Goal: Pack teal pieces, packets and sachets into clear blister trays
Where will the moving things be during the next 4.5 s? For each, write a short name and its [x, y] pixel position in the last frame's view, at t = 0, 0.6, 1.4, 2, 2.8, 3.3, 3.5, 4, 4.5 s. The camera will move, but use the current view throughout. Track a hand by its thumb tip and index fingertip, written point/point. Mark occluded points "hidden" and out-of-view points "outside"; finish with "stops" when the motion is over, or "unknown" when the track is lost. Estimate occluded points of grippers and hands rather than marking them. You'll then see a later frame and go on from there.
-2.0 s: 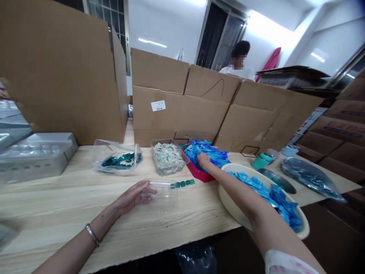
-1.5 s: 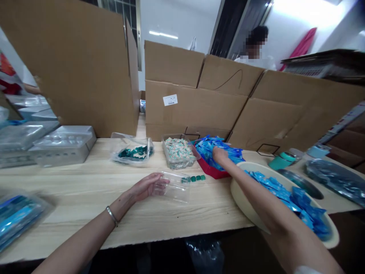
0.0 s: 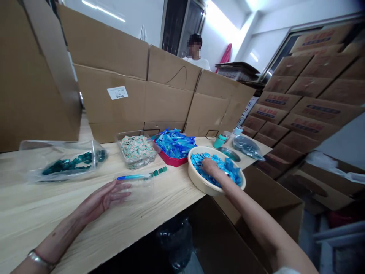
clear blister tray: [135, 191] [134, 189] [129, 187] [124, 190] [122, 186] stops
slim blue and teal packet: [131, 177] [129, 177] [124, 175] [119, 178] [116, 176] stops
left hand: [119, 182]/[127, 181] [116, 183]/[125, 181] [111, 181]/[119, 180] [109, 185]/[114, 178] [107, 183]/[112, 177] stops

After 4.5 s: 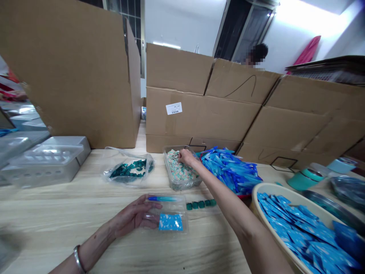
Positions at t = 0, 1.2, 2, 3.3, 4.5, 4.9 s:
small white and teal packet: hidden hidden hidden hidden [183, 163] [173, 185]
right hand: [180, 161]/[180, 159] [183, 152]/[183, 151] [189, 155]/[187, 156] [184, 159]/[183, 157] [183, 164]/[184, 162] [177, 189]/[179, 183]

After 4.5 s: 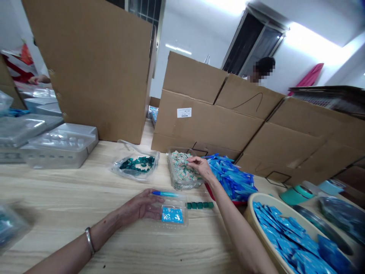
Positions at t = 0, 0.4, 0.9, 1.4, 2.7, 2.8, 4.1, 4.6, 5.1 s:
clear blister insert with teal pieces: [200, 205] [200, 205] [200, 205] [200, 205] [200, 205] [200, 205] [200, 205] [200, 205] [198, 215]
small white and teal packet: [188, 164] [180, 182] [156, 206] [155, 215] [155, 214] [154, 216] [153, 219] [153, 216] [148, 208]
left hand: [156, 198]/[161, 192] [156, 197]/[161, 191] [154, 194]/[159, 191] [154, 196]/[159, 193] [156, 195]/[160, 194] [156, 196]/[160, 194] [154, 196]/[159, 195] [156, 196]/[160, 197] [153, 191]/[157, 193]
right hand: [187, 164]/[188, 163] [184, 186]/[185, 181] [158, 206]/[159, 204] [159, 212]/[155, 215] [195, 164]/[194, 165] [195, 164]/[193, 164] [155, 213]/[152, 217] [197, 173]/[192, 170] [211, 229]/[202, 215]

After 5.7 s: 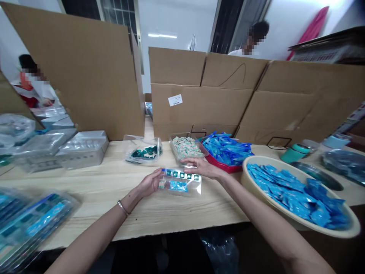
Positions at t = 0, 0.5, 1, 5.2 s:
clear blister tray: [176, 183] [175, 179] [164, 194] hidden
clear blister insert with teal pieces: [183, 177] [175, 173] [163, 185] hidden
slim blue and teal packet: [173, 172] [172, 170] [160, 182] hidden
light blue sachet: [179, 186] [178, 183] [171, 198] hidden
small white and teal packet: [162, 184] [161, 183] [149, 202] hidden
stack of filled blister trays: [39, 221] [39, 221] [39, 221] outside
left hand: [162, 171]/[167, 170] [161, 169]/[168, 170] [149, 182]/[155, 181] outside
right hand: [186, 172]/[180, 164] [186, 169]/[190, 161] unknown

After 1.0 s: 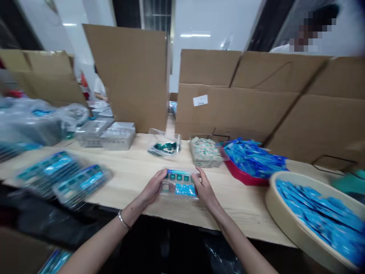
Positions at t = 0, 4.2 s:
stack of filled blister trays: [82, 185] [57, 165]
left hand: [168, 171]/[173, 172] [51, 146]/[45, 142]

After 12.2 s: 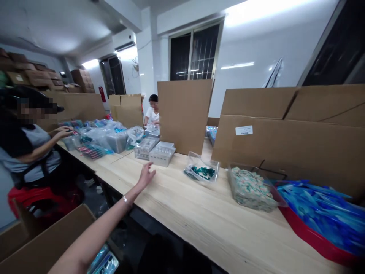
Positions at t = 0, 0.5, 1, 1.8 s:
empty clear blister tray: [163, 149] [160, 149] [178, 164] [235, 250]
left hand: [155, 170]/[154, 163] [158, 156]/[163, 148] [171, 174]/[179, 171] [219, 238]/[220, 224]

